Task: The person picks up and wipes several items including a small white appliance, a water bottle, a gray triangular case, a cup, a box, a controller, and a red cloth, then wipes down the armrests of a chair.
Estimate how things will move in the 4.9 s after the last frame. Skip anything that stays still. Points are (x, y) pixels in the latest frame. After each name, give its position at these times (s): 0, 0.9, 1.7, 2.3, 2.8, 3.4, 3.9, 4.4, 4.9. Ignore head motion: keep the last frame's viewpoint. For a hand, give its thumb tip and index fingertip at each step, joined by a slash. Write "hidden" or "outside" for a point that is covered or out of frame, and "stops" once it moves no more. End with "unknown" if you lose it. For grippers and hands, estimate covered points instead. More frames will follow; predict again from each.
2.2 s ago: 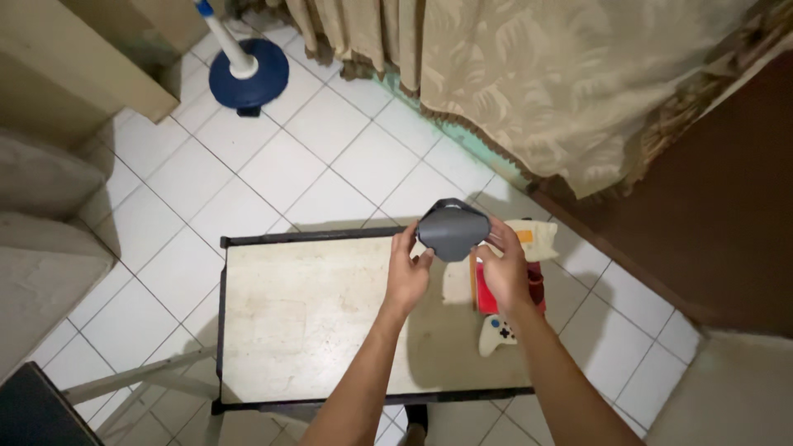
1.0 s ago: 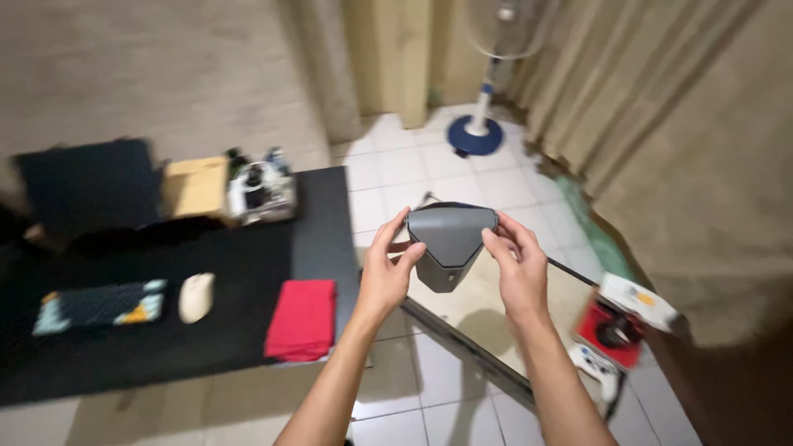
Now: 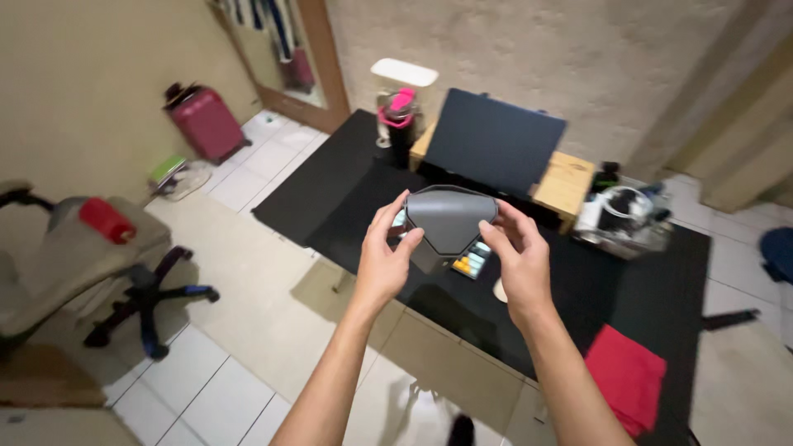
gray triangular container: (449, 224) (344, 122) (340, 94) (354, 96) (353, 88) (353, 88) (353, 88) hidden hidden
left hand: (422, 233)/(410, 191) (327, 132)/(310, 104) (328, 105)/(321, 86) (340, 113)/(338, 90) (340, 105)/(331, 81) (350, 71)/(344, 52) (481, 111)/(486, 82) (733, 319)/(754, 272) outside
right hand: (485, 225)/(495, 203) (365, 127)/(379, 107) (347, 103)/(368, 88) (354, 105)/(381, 87) (354, 114)/(382, 96) (356, 86)/(386, 67) (484, 146)/(531, 129) (757, 408)/outside outside

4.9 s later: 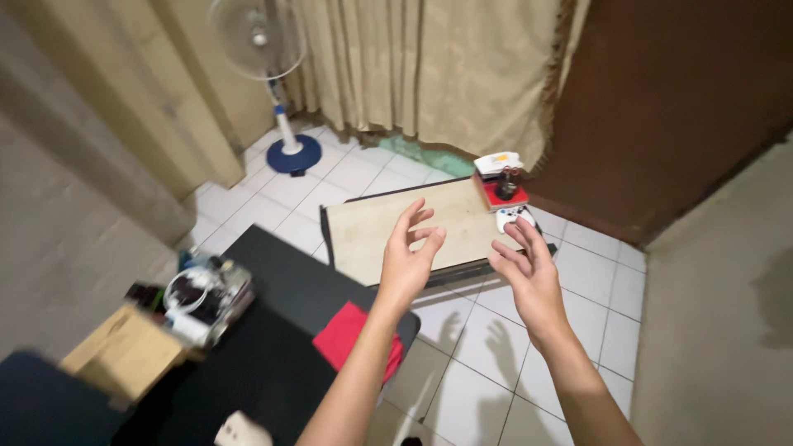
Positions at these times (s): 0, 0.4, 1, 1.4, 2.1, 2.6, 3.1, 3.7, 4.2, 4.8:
black pen cup with scissors: (507, 185) (507, 185) (507, 185) (507, 185) (507, 185) (506, 179) (511, 155) (501, 136) (443, 184) (351, 273)
left hand: (444, 231)/(423, 198) (495, 196)/(479, 168) (530, 165)/(510, 145) (520, 147)/(508, 129) (493, 190)/(488, 173) (497, 197)/(489, 178) (505, 177)/(496, 154) (507, 161)/(485, 134) (456, 216)/(422, 190) (369, 309)/(323, 285)
right hand: (496, 258)/(520, 219) (553, 215)/(577, 189) (586, 168)/(595, 148) (574, 150)/(579, 131) (535, 170)/(535, 161) (522, 181)/(521, 171) (524, 163)/(522, 149) (516, 151)/(508, 126) (462, 194)/(442, 165) (379, 275)/(347, 241)

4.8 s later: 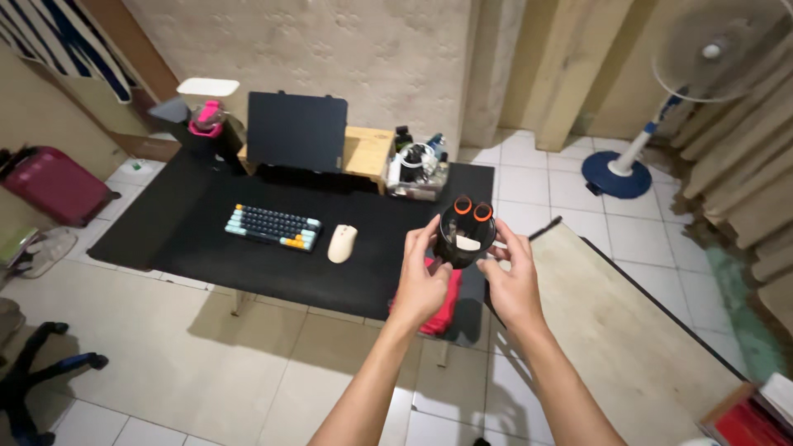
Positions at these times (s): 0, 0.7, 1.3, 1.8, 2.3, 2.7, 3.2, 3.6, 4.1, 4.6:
black pen cup with scissors: (465, 234) (393, 162) (378, 141) (374, 148) (372, 150) (365, 156) stops
left hand: (445, 268)/(442, 217) (377, 198)/(371, 154) (364, 171)/(360, 134) (361, 176)/(359, 145) (357, 174)/(357, 150) (364, 139)/(363, 123) (447, 152)/(452, 133) (521, 214)/(535, 191) (659, 365)/(674, 334) outside
right hand: (482, 264)/(495, 220) (408, 188)/(414, 149) (392, 158)/(396, 131) (385, 161)/(389, 137) (385, 166)/(391, 142) (394, 157)/(405, 139) (467, 173)/(490, 154) (553, 240)/(586, 229) (741, 445)/(787, 437) outside

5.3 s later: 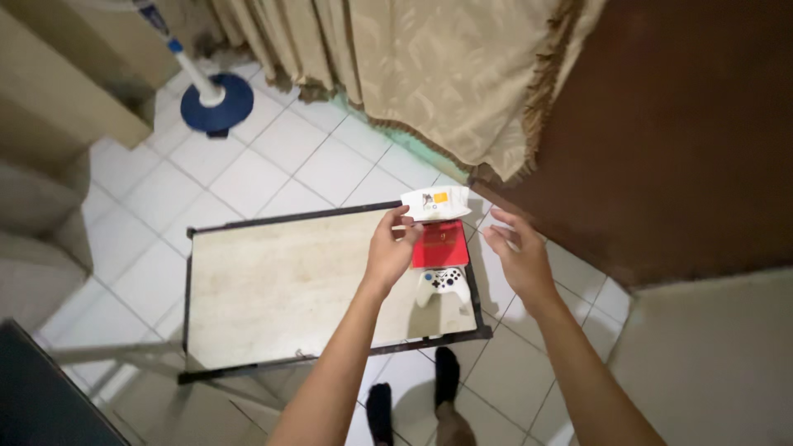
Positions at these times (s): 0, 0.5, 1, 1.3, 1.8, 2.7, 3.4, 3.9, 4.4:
white wet wipes pack: (435, 203) (439, 191) (440, 189) (443, 181) (444, 162) (243, 340) outside (57, 375) (62, 353)
left hand: (419, 227)/(408, 208) (419, 208)/(400, 194) (427, 199)/(407, 187) (422, 193)/(408, 181) (419, 176)/(401, 168) (221, 408)/(185, 396) outside (111, 405)/(102, 414) (119, 382)/(114, 385)
right hand: (487, 233)/(492, 215) (475, 193)/(477, 183) (464, 191)/(469, 178) (470, 177)/(468, 176) (480, 162)/(478, 158) (297, 313)/(289, 298) (105, 419)/(101, 386) (64, 321)/(69, 295) (73, 314)/(80, 295)

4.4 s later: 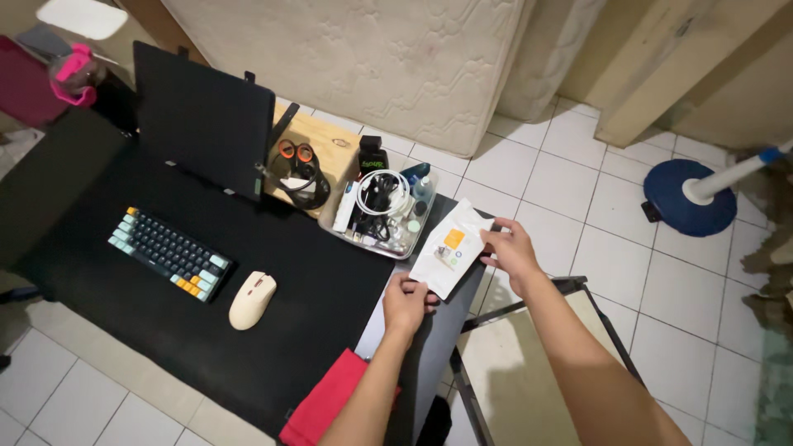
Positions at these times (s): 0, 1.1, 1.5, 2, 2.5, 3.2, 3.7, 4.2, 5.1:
white wet wipes pack: (451, 248) (415, 237) stops
left hand: (425, 285)/(418, 277) (430, 293)/(417, 283) (462, 335)/(455, 314) outside outside outside outside outside outside
right hand: (481, 234)/(493, 222) (484, 254)/(497, 236) (526, 359)/(551, 334) outside outside outside outside outside outside

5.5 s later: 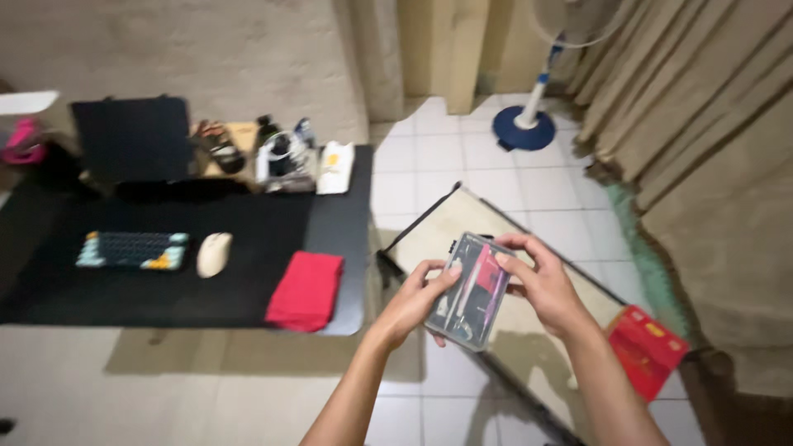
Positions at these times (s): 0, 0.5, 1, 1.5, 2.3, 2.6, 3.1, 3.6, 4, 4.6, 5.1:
clear plastic box: (471, 291) (326, 286) (271, 257) (253, 242) (247, 219) (250, 209) (261, 210) (243, 187) (232, 169) (211, 169) (223, 180)
red cloth: (306, 291) (306, 291) (306, 291) (333, 279) (327, 208) (231, 178) (231, 154) (220, 159) (210, 181) (199, 172) (199, 150)
left hand: (453, 270)/(451, 272) (301, 280)/(314, 273) (243, 253)/(258, 250) (228, 236)/(243, 234) (226, 210)/(239, 204) (230, 195)/(251, 184) (236, 191)/(258, 177) (212, 172)/(235, 156) (194, 164)/(222, 150) (165, 163)/(204, 147) (195, 165)/(219, 149)
right hand: (501, 258)/(498, 246) (344, 252)/(350, 232) (341, 246)/(346, 237) (334, 273)/(365, 253) (338, 206)/(346, 189) (232, 206)/(233, 167) (228, 183)/(231, 148) (219, 189)/(221, 156) (202, 223)/(191, 186) (198, 210)/(187, 175) (191, 179)/(189, 153)

